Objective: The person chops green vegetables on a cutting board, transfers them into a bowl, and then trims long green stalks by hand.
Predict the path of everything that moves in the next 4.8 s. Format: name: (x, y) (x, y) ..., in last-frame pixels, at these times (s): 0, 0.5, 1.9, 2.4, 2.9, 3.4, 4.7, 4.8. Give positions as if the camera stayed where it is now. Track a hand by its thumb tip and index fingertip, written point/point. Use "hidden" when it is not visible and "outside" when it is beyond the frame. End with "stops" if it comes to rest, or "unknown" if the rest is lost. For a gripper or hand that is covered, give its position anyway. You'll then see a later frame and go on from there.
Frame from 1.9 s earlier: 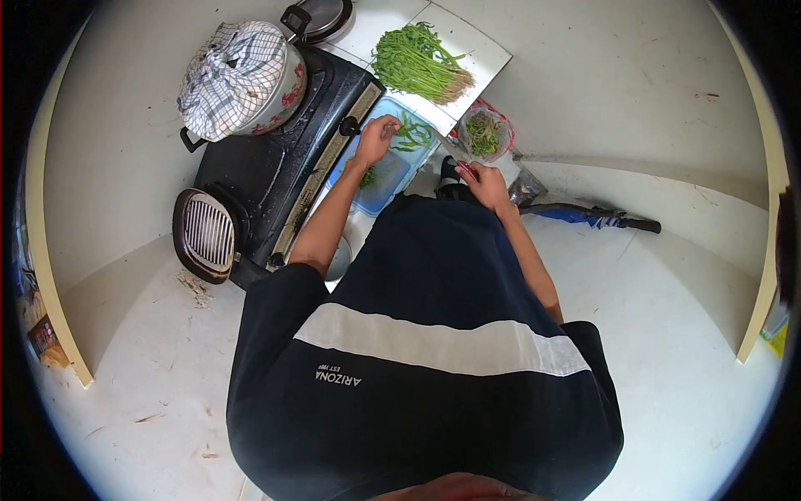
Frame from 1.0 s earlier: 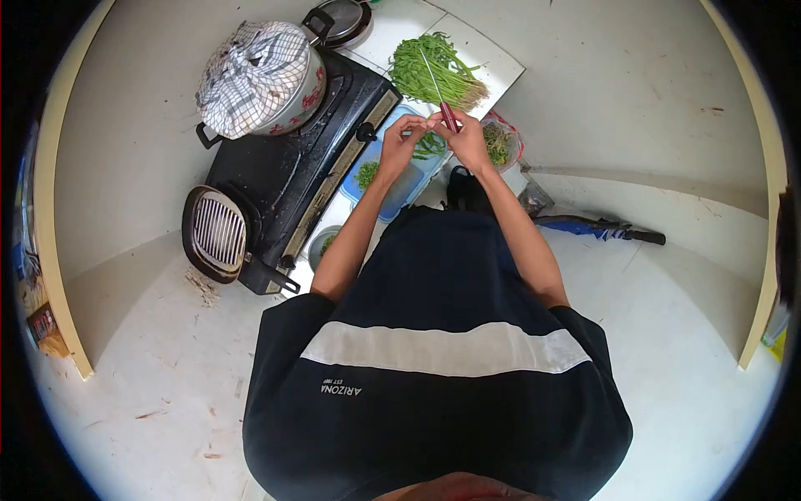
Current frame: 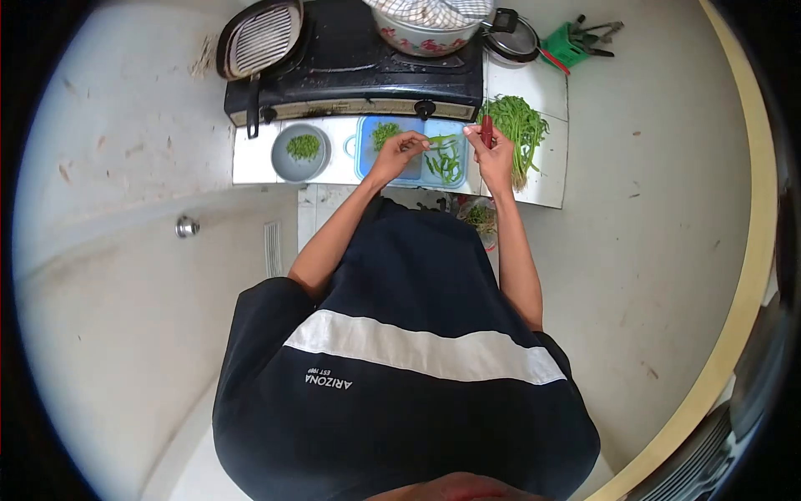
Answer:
red-handled kitchen knife: (487, 115) (421, 134) (385, 171) (385, 171) stops
green chili pepper: (442, 139) (414, 173) (371, 161) stops
left hand: (426, 148)/(430, 143) (411, 179)/(410, 175) (360, 171)/(367, 159) stops
right hand: (465, 130)/(466, 132) (415, 167)/(419, 168) (389, 185)/(403, 188) stops

